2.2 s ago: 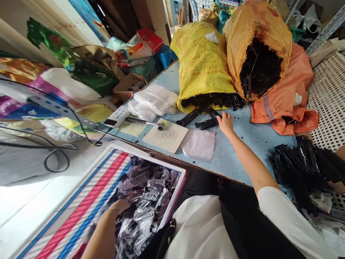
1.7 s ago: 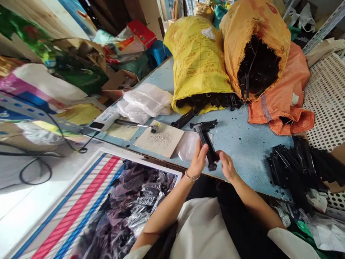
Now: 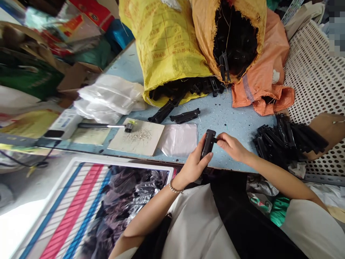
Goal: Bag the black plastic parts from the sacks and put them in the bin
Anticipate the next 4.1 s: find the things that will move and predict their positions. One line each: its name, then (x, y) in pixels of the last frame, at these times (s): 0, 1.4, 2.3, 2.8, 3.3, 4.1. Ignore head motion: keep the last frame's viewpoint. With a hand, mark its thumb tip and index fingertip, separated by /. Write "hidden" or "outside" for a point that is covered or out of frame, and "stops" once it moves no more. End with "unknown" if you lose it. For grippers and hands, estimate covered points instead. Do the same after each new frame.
black plastic part: (208, 145) (227, 142) stops
black plastic part: (185, 116) (185, 128) (203, 139) (207, 146) (198, 135) (216, 137)
left hand: (211, 155)/(206, 134) (190, 125)/(191, 124) (210, 145)/(203, 135) (208, 146)/(201, 137) (206, 138)/(198, 132) (205, 121)/(201, 118)
right hand: (216, 141)/(219, 149) (197, 125)/(198, 129) (209, 153)/(211, 165) (207, 152)/(211, 164) (207, 149)/(211, 158) (215, 117)/(216, 113)

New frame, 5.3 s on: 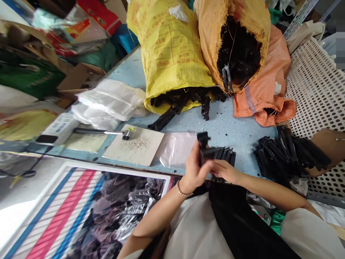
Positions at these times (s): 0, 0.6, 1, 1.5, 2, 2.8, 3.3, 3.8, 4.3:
black plastic part: (163, 121) (163, 121) (163, 121) (163, 121) (163, 121) (191, 136) (208, 160) (203, 157) (204, 155)
black plastic part: (205, 149) (208, 157) (226, 155) stops
black plastic part: (205, 107) (205, 107) (205, 146) (200, 155) (204, 157) (219, 164) stops
right hand: (209, 165)/(211, 174) (203, 115)/(206, 113) (215, 144)/(215, 141) (202, 172)/(206, 169) (219, 144)/(219, 148) (207, 125)/(204, 118) (220, 146)/(221, 149) (203, 179)/(208, 176) (230, 154)/(231, 147)

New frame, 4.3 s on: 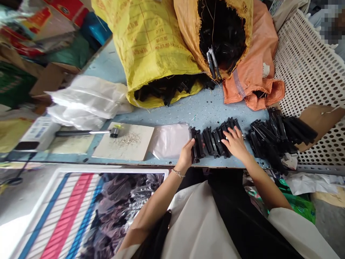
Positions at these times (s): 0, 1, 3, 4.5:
black plastic part: (209, 142) (209, 142) hidden (200, 143)
left hand: (194, 139)/(198, 141) (179, 143)/(177, 145) (179, 152)/(178, 153) (179, 143)/(174, 147)
right hand: (223, 140)/(223, 134) (206, 149)/(199, 152) unknown

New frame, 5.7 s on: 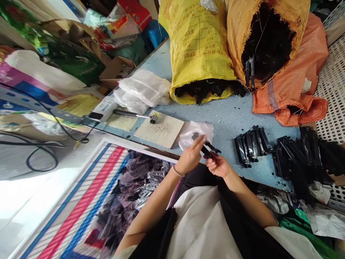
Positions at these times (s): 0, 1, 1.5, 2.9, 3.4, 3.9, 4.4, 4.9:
black plastic part: (254, 144) (254, 144) (254, 144) (254, 144) (254, 144) (236, 150) (238, 150) (231, 144)
black plastic part: (243, 150) (222, 153) (232, 151) (214, 153) (154, 190) hidden hidden hidden
clear plastic bag: hidden (195, 137) (197, 136) (197, 140) (156, 191) hidden hidden hidden
right hand: (209, 152)/(207, 156) (226, 164)/(218, 165) (234, 161)/(234, 161) (216, 156)/(211, 158) (242, 150)/(241, 145) (241, 152)/(233, 150) (237, 156)/(242, 157) (234, 150)/(233, 152)

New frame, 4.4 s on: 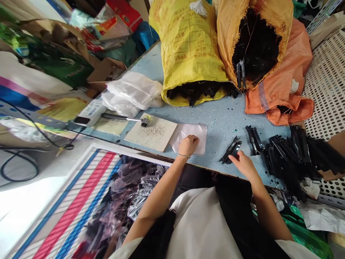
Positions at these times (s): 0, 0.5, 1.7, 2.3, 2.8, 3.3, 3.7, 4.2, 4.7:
black plastic part: (254, 140) (254, 140) (254, 140) (254, 140) (254, 140) (242, 139) (234, 144) (219, 143) (215, 147)
black plastic part: (231, 150) (224, 145) (208, 146) (201, 146) (159, 190) hidden hidden hidden hidden
clear plastic bag: (190, 138) (190, 139) (190, 139) (189, 139) (166, 179) hidden hidden hidden hidden
left hand: (197, 140)/(198, 141) (196, 139)/(194, 142) (184, 141)/(189, 141) (187, 147)/(194, 134) (164, 188)/(172, 178) (166, 169)/(163, 173) (201, 138)/(200, 139) (196, 141)/(195, 138) (197, 138)/(195, 140)
right hand: (231, 156)/(236, 157) (227, 151)/(227, 153) (213, 153)/(212, 152) (205, 151)/(201, 152) (228, 151)/(225, 147) (246, 146)/(248, 143) (238, 151)/(236, 149) (223, 153)/(220, 153) (219, 154)/(212, 155)

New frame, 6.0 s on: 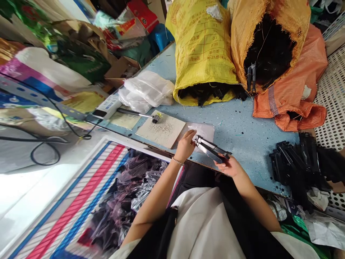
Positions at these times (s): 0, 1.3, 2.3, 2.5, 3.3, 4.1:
black plastic part: hidden hidden hidden hidden (244, 132) (234, 153)
left hand: (191, 142)/(197, 132) (177, 161)/(178, 157) (189, 74)/(183, 69) (200, 88)/(195, 84) (246, 129)/(245, 132) (242, 153)/(236, 154)
right hand: (218, 154)/(215, 157) (225, 145)/(222, 142) (213, 86)/(214, 78) (218, 92)/(218, 84) (254, 122)/(250, 110) (248, 148)/(241, 155)

